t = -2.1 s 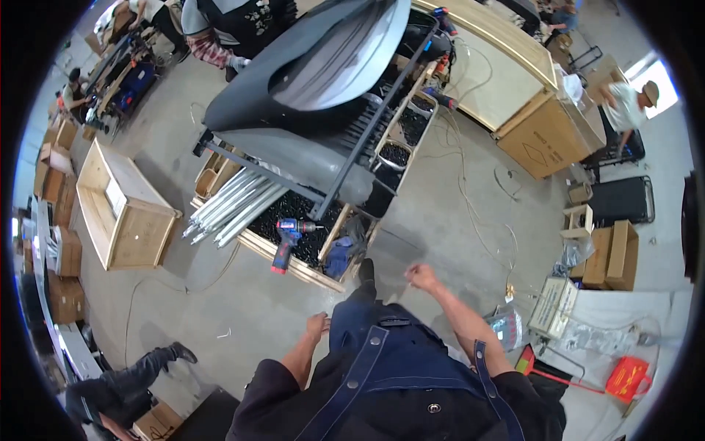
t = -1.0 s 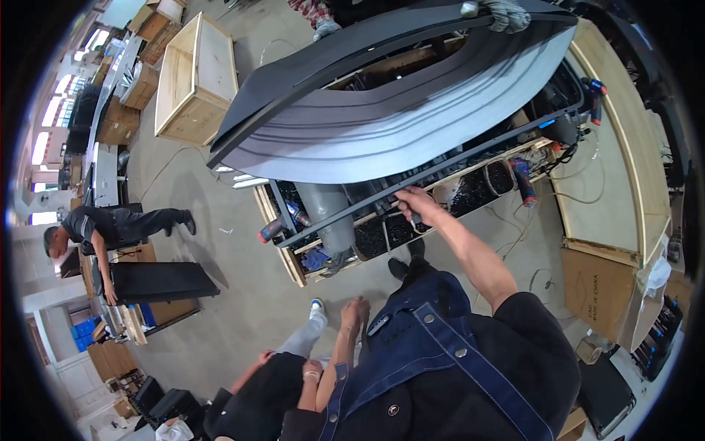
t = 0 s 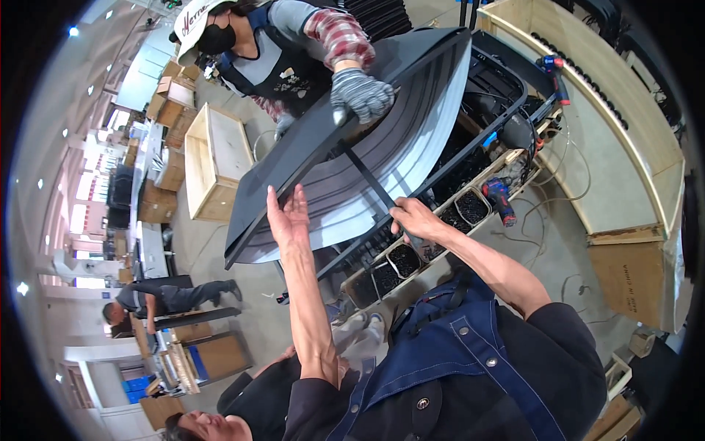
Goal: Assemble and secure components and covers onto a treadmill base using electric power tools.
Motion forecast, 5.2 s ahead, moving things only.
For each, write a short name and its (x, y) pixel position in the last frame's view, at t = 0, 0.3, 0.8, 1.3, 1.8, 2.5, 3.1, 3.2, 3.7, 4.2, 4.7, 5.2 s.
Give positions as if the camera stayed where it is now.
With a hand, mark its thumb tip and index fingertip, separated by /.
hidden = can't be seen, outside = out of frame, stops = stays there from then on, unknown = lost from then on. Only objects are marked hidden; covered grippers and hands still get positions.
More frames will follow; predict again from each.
treadmill deck with black belt: (342, 149) (332, 138) (335, 134) (342, 149) (342, 152) (345, 162) (350, 176) (348, 175) (349, 176) (373, 151) (361, 156) (358, 163)
black metal support bar: (380, 193) (356, 174) (341, 164) (362, 189) (379, 208) hidden hidden hidden hidden hidden hidden hidden
black pneumatic driver: hidden hidden hidden hidden hidden hidden hidden hidden hidden hidden (557, 112) (550, 132)
left hand: (266, 188)/(280, 184) (250, 184)/(258, 181) (256, 185)/(266, 183) (293, 205)/(300, 205) (323, 218)/(330, 219) (329, 241)/(343, 237) (337, 253)/(353, 253) (339, 257)/(356, 261) (320, 257)/(326, 251) (312, 259)/(317, 255) (308, 267)/(319, 254) (305, 284)/(312, 275)
right hand: (392, 213)/(393, 216) (376, 197)/(380, 190) (357, 187)/(357, 176) (359, 193)/(358, 184) (366, 196)/(363, 185) (484, 86)/(481, 96) (493, 113)/(498, 119) (496, 126)/(499, 122) (502, 127)/(514, 120) (498, 133)/(506, 121) (546, 125)/(545, 124) (543, 141)/(556, 140)

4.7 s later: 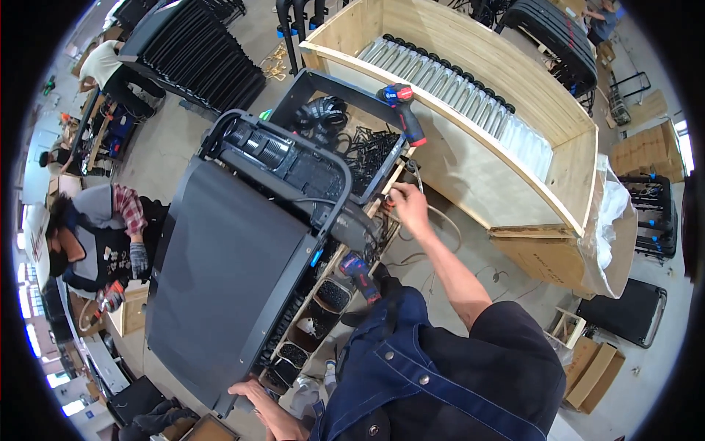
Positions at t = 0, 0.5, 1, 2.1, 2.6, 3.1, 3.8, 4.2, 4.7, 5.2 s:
treadmill deck with black belt: (220, 276) (222, 287) (238, 287) (225, 283) stops
black pneumatic driver: (410, 166) (412, 170) (426, 163) (327, 353) (249, 391) (269, 362) (199, 380) (200, 377) (206, 388) (202, 389)
small black bolt: hidden hidden hidden hidden (279, 384) (274, 385) (225, 385) (227, 383) hidden hidden
left hand: (226, 384)/(229, 367) (231, 399)/(233, 385) (235, 392)/(241, 378) (297, 362)/(294, 360) (280, 392)/(281, 383) (276, 387)/(270, 387) (250, 352)/(265, 345) (250, 360)/(263, 351) (248, 358)/(258, 351) (269, 358)/(275, 352)
right hand: (395, 192)/(395, 187) (405, 183)/(423, 172) (422, 161)/(430, 160) (310, 357)/(301, 314) (242, 379)/(230, 357) (258, 342)/(256, 325) (209, 372)/(194, 360) (209, 367)/(194, 356) (228, 381)/(212, 375) (221, 381)/(206, 374)

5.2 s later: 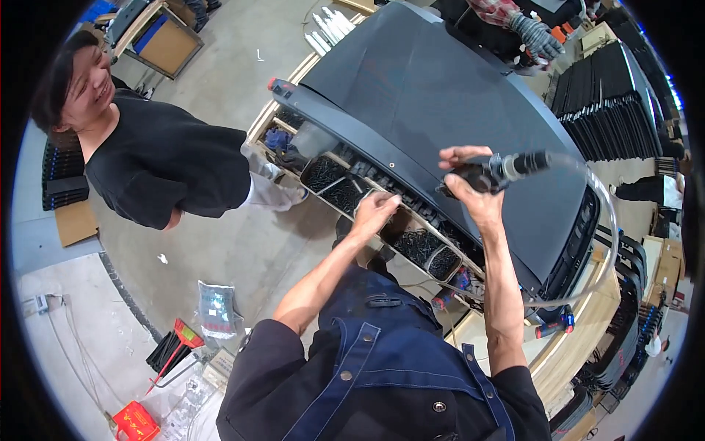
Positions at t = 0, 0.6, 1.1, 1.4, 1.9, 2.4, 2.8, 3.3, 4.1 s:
black pneumatic driver: (483, 176) (471, 188) (479, 186) stops
silver L-shaped socket wrench: (336, 183) (346, 180) (330, 245) (316, 255) (325, 255) (371, 284) (408, 266) (385, 280) (380, 236)
left hand: (392, 196)/(388, 197) (344, 185)/(339, 174) (336, 237)/(343, 226) (335, 228)/(340, 243) (348, 223)/(350, 231) (387, 249)/(389, 240) (395, 257)/(404, 244) (402, 237)/(402, 228) (400, 202)/(401, 211)
right hand: (445, 178)/(454, 152) (440, 187)/(467, 166) (368, 216)/(370, 211) (368, 221)/(373, 219) (379, 216)/(380, 214) (400, 252)/(404, 247) (408, 262)/(414, 257) (407, 248)/(408, 240) (518, 289)/(545, 261)

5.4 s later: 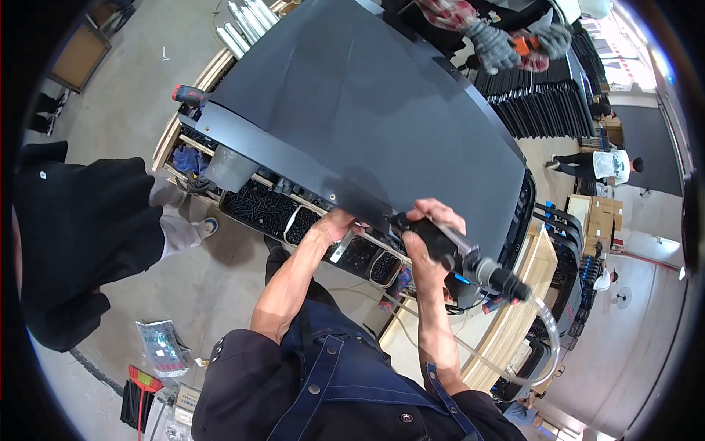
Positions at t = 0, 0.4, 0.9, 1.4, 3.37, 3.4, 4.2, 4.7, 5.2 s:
black pneumatic driver: (446, 248) (445, 236) (452, 226) (444, 226) (469, 312) (468, 311) (468, 304) stops
orange pneumatic screwdriver: hidden hidden hidden hidden (442, 290) (442, 290) (440, 296) (455, 312) (448, 345)
silver L-shaped socket wrench: (343, 245) (341, 245) (344, 244) (341, 247) (302, 239) (303, 244) (284, 223) (271, 208) (271, 208)
left hand: (369, 206)/(366, 210) (370, 209)/(366, 209) (373, 209)/(371, 208) (372, 209)/(369, 209) (326, 244)/(327, 250) (326, 254)/(325, 260) (349, 286)/(343, 290) (326, 257)/(318, 251) (345, 257)/(338, 243)
right hand: (405, 230)/(436, 208) (408, 227)/(440, 197) (410, 223)/(436, 202) (408, 226)/(432, 189) (460, 309)/(466, 309) (459, 307)/(465, 307) (427, 294)/(434, 293) (442, 303)/(444, 303) (447, 340)/(445, 337)

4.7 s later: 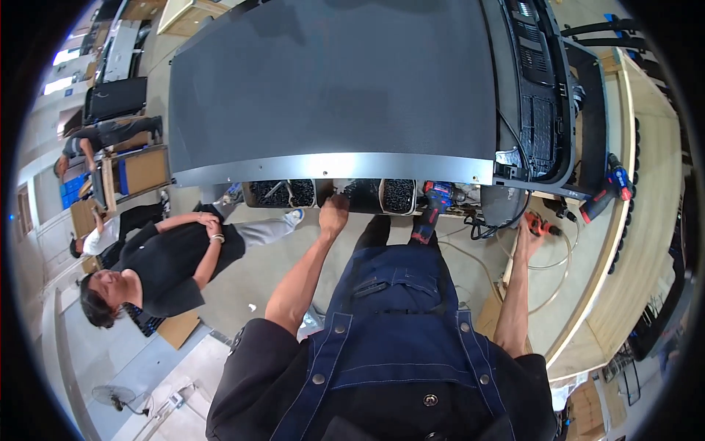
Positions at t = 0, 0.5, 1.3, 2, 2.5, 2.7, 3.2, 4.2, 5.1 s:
orange pneumatic screwdriver: (538, 225) (494, 285) (454, 321) (378, 295) (381, 281) (396, 273) (414, 275) (526, 271) (498, 184)
handful of black screws: hidden hidden (351, 195) (342, 199) (341, 200) (340, 200) (347, 212) (475, 197) (422, 212)
left hand: (347, 204)/(342, 201) (372, 196)/(363, 185) (350, 182)/(358, 181) (344, 196)/(352, 189) (338, 194)/(350, 186) (337, 193)/(347, 186) (341, 203)/(353, 201) (476, 167)/(488, 179) (424, 203)/(436, 206)
right hand: (520, 215)/(526, 213) (501, 276)/(505, 271) (490, 328)/(486, 305) (392, 279)/(423, 247) (396, 259)/(417, 231) (408, 250)/(426, 221) (423, 249)/(440, 218) (497, 224)/(537, 200) (459, 181)/(468, 153)

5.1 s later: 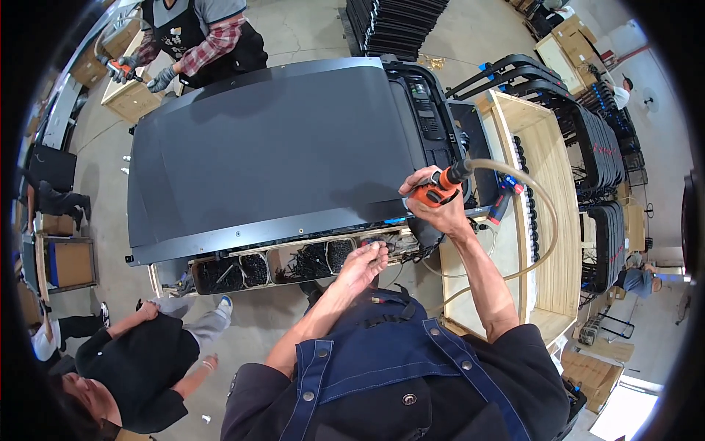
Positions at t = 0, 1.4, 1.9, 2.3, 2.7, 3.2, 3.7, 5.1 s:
orange pneumatic screwdriver: (435, 190) (339, 227) (299, 222) (288, 224) (294, 239) (310, 231) (185, 239) (185, 234)
handful of black screws: (374, 254) (320, 243) (299, 256) (284, 266) (267, 277) (261, 273) (223, 259) (194, 277)
left hand: (375, 246)/(384, 247) (308, 225)/(318, 230) (312, 265)/(322, 261) (297, 270)/(313, 264) (258, 271)/(274, 269) (251, 269)/(262, 265) (208, 242)/(218, 244) (189, 278)/(196, 272)
right hand: (408, 204)/(411, 184) (312, 232)/(321, 205) (282, 232)/(275, 214) (272, 233)/(266, 207) (286, 238)/(290, 205) (297, 224)/(306, 199) (176, 248)/(171, 222) (177, 234)/(183, 205)

